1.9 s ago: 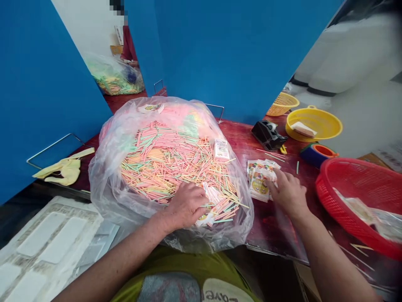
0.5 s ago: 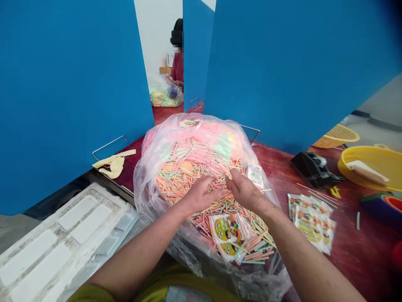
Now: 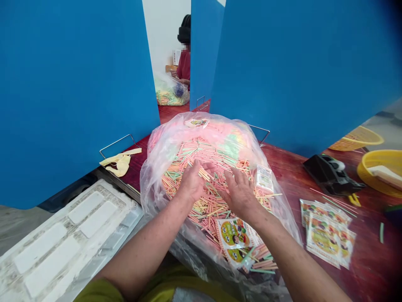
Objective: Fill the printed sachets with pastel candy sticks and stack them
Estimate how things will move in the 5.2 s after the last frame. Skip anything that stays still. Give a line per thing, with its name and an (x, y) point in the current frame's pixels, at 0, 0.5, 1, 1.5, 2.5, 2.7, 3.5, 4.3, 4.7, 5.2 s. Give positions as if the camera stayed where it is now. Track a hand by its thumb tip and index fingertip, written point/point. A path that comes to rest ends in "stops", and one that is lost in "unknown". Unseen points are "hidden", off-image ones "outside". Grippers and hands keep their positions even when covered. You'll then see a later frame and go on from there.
printed sachet: (234, 232) (234, 232) (234, 232) (234, 232) (237, 233) (243, 231) (322, 246) stops
bunch of pastel candy sticks: (205, 174) (218, 186) (220, 191) (256, 213) (265, 222) hidden hidden hidden hidden hidden
bunch of pastel candy sticks: hidden hidden hidden hidden hidden hidden hidden hidden (224, 181) (215, 178)
left hand: (201, 158)/(206, 164) (228, 191)/(228, 200) (226, 209)/(227, 204) (227, 211)/(226, 202) (240, 218)/(233, 221) (245, 219)/(235, 228) (232, 225)/(230, 223) (207, 206)/(207, 202) (226, 186)/(223, 181) (223, 171)/(224, 176)
right hand: (219, 187)/(219, 178) (235, 178)/(229, 169) (224, 195)/(219, 197) (268, 223)/(262, 225) (275, 225)/(269, 222) (276, 227)/(265, 222) (334, 245)/(330, 231) (223, 197)/(216, 190) (227, 183)/(229, 186) (218, 177)/(214, 177)

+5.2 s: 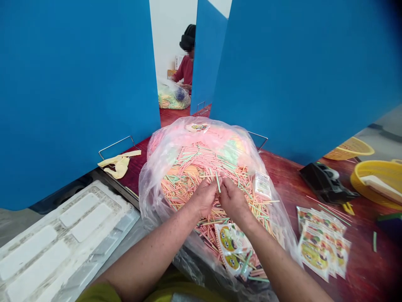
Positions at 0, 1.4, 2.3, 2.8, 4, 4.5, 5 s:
printed sachet: (231, 238) (231, 238) (231, 238) (231, 238) (238, 242) (246, 245) (246, 246)
bunch of pastel candy sticks: (216, 184) (211, 196) (220, 203) hidden (261, 235) hidden hidden
left hand: (224, 177)/(225, 182) (226, 206)/(220, 209) (217, 188)/(220, 192) (244, 239)/(248, 241) (241, 226)/(234, 227) (246, 231)/(245, 233) (241, 233)/(249, 227)
right hand: (219, 182)/(214, 182) (215, 195)/(211, 196) (226, 205)/(220, 200) (248, 229)/(237, 231) (270, 238)/(264, 235) (275, 246)/(264, 232) (284, 238)/(281, 216)

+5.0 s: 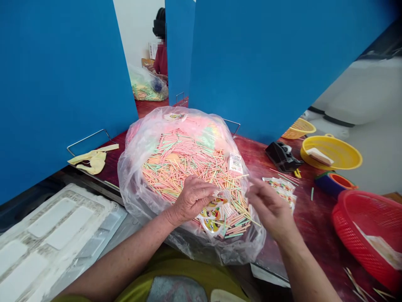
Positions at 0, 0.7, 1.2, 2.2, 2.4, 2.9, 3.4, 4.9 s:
printed sachet: (215, 205) (224, 207) (223, 207) (225, 207) (224, 206) (275, 208) stops
bunch of pastel candy sticks: hidden hidden hidden hidden hidden hidden (187, 178) (185, 159)
left hand: (213, 198)/(219, 193) (224, 205)/(229, 202) (221, 202)/(228, 199) (225, 212)/(227, 190) (227, 215)/(227, 211) (226, 218)/(220, 215) (213, 221)/(208, 219) (182, 148)/(186, 154)
right hand: (245, 196)/(243, 181) (248, 206)/(244, 204) (244, 208)/(233, 202) (241, 211)/(236, 197) (241, 215)/(237, 201) (283, 204)/(282, 201) (187, 175)/(191, 176) (203, 175)/(199, 172)

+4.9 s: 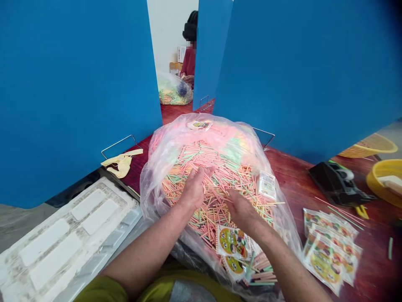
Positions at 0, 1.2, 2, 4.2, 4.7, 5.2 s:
printed sachet: (234, 242) (234, 242) (232, 240) (333, 273) stops
bunch of pastel candy sticks: (208, 180) (243, 209) (252, 236) hidden hidden hidden
bunch of pastel candy sticks: hidden hidden hidden (203, 197) (220, 191) hidden
left hand: (206, 167)/(209, 172) (236, 225)/(238, 218) (238, 229)/(233, 227) (231, 231)/(240, 221) (234, 226)/(235, 223) (228, 190)/(233, 198)
right hand: (228, 199)/(223, 194) (250, 218)/(243, 221) (266, 242)/(257, 236) (201, 203)/(204, 197) (223, 184)/(222, 184) (218, 204)/(216, 206)

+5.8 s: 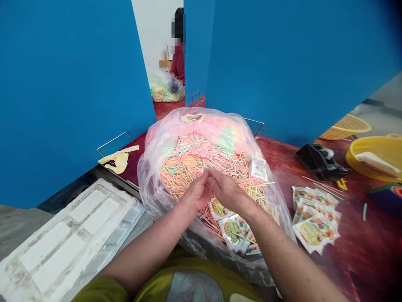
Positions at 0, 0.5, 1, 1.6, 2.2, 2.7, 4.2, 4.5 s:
printed sachet: (220, 208) (220, 208) (220, 208) (221, 207) (223, 213) (219, 209) (207, 201) (214, 206)
bunch of pastel candy sticks: hidden (215, 181) (254, 205) (240, 212) hidden hidden hidden hidden
left hand: (209, 169)/(214, 174) (225, 189)/(221, 195) (233, 203)/(229, 196) (216, 202)/(215, 202) (223, 206)/(217, 206) (217, 204)/(216, 204) (200, 199)/(206, 192) (208, 204)/(215, 198)
right hand: (212, 175)/(207, 179) (224, 177)/(218, 173) (255, 202)/(249, 204) (244, 215)/(235, 217) (235, 212)/(228, 212) (225, 211)/(218, 211) (242, 189)/(241, 170) (233, 201)/(232, 194)

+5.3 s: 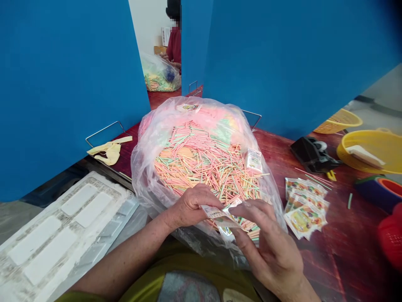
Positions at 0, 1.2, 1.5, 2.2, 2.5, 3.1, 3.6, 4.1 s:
printed sachet: (220, 216) (301, 213) stops
bunch of pastel candy sticks: hidden hidden hidden (207, 172) (211, 167) (205, 176) (209, 186) (225, 217)
left hand: (222, 215)/(224, 212) (191, 195)/(191, 189) (194, 194)/(193, 187) (196, 181)/(198, 176) (219, 164)/(222, 173) (207, 159)/(214, 169) (219, 173)/(221, 177) (227, 220)/(231, 207)
right hand: (240, 228)/(238, 207) (219, 173)/(214, 171) (219, 182)/(200, 172) (221, 169)/(216, 168) (209, 176)/(209, 177) (209, 180)/(203, 182) (211, 195)/(211, 169) (237, 210)/(228, 211)

